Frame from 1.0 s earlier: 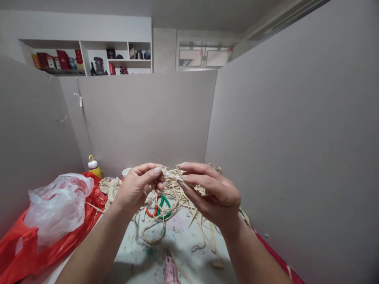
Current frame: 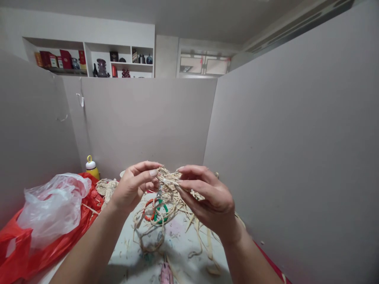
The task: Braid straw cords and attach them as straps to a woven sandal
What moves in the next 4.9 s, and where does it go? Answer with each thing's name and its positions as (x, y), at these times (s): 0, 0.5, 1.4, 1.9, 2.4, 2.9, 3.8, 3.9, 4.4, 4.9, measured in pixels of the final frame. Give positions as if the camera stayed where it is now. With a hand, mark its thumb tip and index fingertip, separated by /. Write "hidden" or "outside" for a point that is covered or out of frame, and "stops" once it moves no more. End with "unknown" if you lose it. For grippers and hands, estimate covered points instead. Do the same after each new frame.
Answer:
twisted straw cord with looped end: (169, 177) (169, 177) (176, 182) (194, 181) (202, 202) (197, 207) (179, 201) (181, 203) (202, 218) (190, 200)
left hand: (159, 173)/(161, 168) (165, 174)/(162, 169) (165, 173)/(164, 174) (169, 180)/(166, 180) (164, 174)/(164, 170) (170, 181)/(171, 177) (176, 192)/(178, 178) (177, 195)/(177, 188) (177, 204)/(174, 215) (185, 189)/(179, 192)
right hand: (182, 188)/(177, 189) (173, 189)/(172, 188) (188, 184)/(192, 190) (222, 181)/(231, 186) (219, 200)/(224, 210) (221, 203)/(217, 209) (187, 200)/(190, 211) (195, 201)/(197, 210) (218, 212)/(222, 222) (204, 203)/(207, 213)

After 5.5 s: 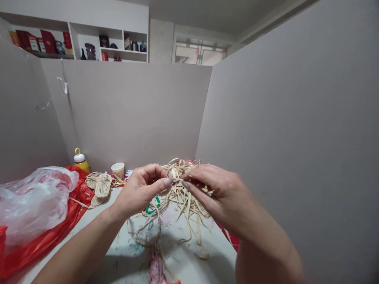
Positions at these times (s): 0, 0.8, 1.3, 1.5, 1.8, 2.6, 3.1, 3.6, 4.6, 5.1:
twisted straw cord with looped end: (176, 181) (170, 175) (171, 169) (171, 170) (175, 173) (179, 175) (175, 177) (176, 175) (181, 178) (181, 177)
left hand: (174, 180)/(171, 183) (171, 181)/(168, 183) (169, 176)/(168, 177) (169, 178)/(168, 180) (170, 180)/(170, 183) (176, 187)/(176, 185) (174, 182)/(175, 179) (173, 179)/(181, 181) (174, 189)/(175, 185) (172, 179)/(172, 186)
right hand: (186, 181)/(183, 189) (179, 178)/(177, 177) (179, 179)/(167, 174) (180, 178)/(168, 166) (183, 181)/(171, 159) (190, 173)/(187, 181) (182, 177)/(183, 186) (176, 175)/(180, 170) (185, 174)/(191, 180) (187, 182)/(196, 190)

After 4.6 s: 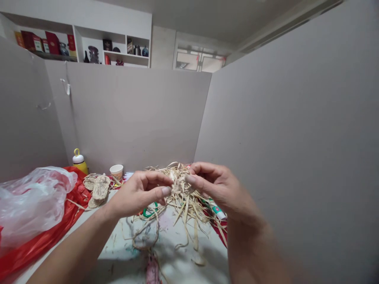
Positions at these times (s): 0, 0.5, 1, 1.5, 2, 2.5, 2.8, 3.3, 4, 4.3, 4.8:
twisted straw cord with looped end: (180, 182) (180, 180) (178, 179) (176, 176) (179, 176) (168, 177) (166, 178) (167, 192) (158, 189) (156, 179) (150, 177)
left hand: (173, 192)/(174, 188) (172, 182)/(172, 190) (176, 185)/(177, 176) (171, 183)/(169, 170) (172, 186)/(169, 167) (168, 182)/(165, 166) (170, 184)/(168, 166) (169, 178)/(172, 177) (157, 169)/(155, 172) (152, 170)/(151, 177) (146, 165)/(146, 170)
right hand: (185, 178)/(190, 184) (187, 186)/(195, 194) (174, 184)/(179, 190) (183, 177)/(180, 173) (191, 173)/(195, 167) (177, 190)/(166, 182) (171, 187)/(166, 191) (173, 197)/(156, 189) (169, 206)/(157, 214) (165, 202)/(149, 205) (171, 194)/(164, 188)

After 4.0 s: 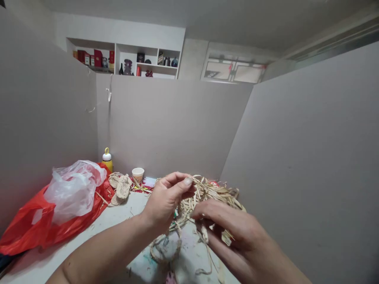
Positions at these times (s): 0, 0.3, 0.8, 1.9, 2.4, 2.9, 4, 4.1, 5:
twisted straw cord with looped end: (194, 201) (192, 190) (185, 187) (226, 206) (180, 186) (175, 186) (194, 206) stops
left hand: (196, 180)/(191, 183) (188, 180)/(187, 186) (181, 173)/(180, 179) (231, 226)/(228, 217) (191, 185)/(186, 179) (182, 191)/(181, 188) (193, 215)/(190, 212) (194, 212)/(189, 212) (199, 212)/(189, 210)
right hand: (205, 221)/(193, 227) (200, 217)/(184, 215) (209, 209)/(201, 201) (227, 198)/(225, 205) (189, 209)/(191, 213) (183, 195)/(180, 193) (204, 211)/(209, 220) (204, 212)/(210, 221) (202, 210)/(198, 203)

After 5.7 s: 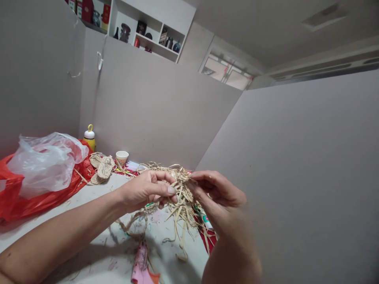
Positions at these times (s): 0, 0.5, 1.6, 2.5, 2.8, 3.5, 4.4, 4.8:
twisted straw cord with looped end: (182, 185) (181, 184) (178, 180) (179, 179) (178, 181) (178, 177) (172, 177) (177, 180)
left hand: (179, 192)/(174, 185) (179, 185)/(172, 181) (180, 184)/(178, 181) (181, 187)/(182, 184) (182, 189)/(182, 183) (179, 188)/(184, 175) (176, 188)/(172, 162) (173, 196)/(175, 172)
right hand: (191, 184)/(191, 181) (184, 181)/(178, 179) (182, 181)/(180, 177) (183, 178)/(188, 185) (182, 176)/(184, 187) (183, 172)/(182, 184) (184, 175)/(177, 175) (186, 172)/(180, 181)

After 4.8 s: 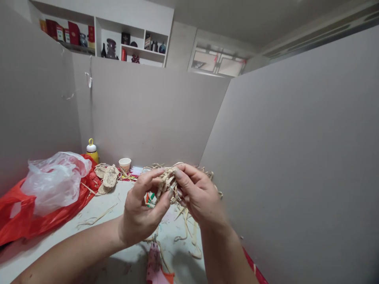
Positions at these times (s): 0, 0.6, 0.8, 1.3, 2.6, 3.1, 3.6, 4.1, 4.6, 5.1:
twisted straw cord with looped end: (168, 179) (173, 177) (174, 178) (172, 175) (170, 175) (172, 180) (182, 171) (193, 165) (227, 166) (236, 161)
braided straw cord: (148, 240) (148, 240) (148, 240) (148, 240) (148, 240) (148, 240) (148, 240) (148, 240) (148, 240) (153, 227)
left hand: (168, 195)/(163, 171) (169, 189)/(167, 170) (169, 189)/(168, 170) (168, 174)/(170, 179) (172, 185)/(169, 185) (176, 190)/(173, 191) (171, 181)/(173, 180) (160, 170)/(160, 165) (144, 184)/(142, 185) (155, 191)/(150, 193)
right hand: (175, 170)/(172, 179) (179, 167)/(175, 165) (181, 170)/(175, 167) (181, 173)/(179, 172) (180, 176)/(179, 161) (178, 171)/(176, 172) (192, 161)/(191, 161) (202, 161)/(202, 162) (238, 169)/(242, 165) (251, 166)/(256, 162)

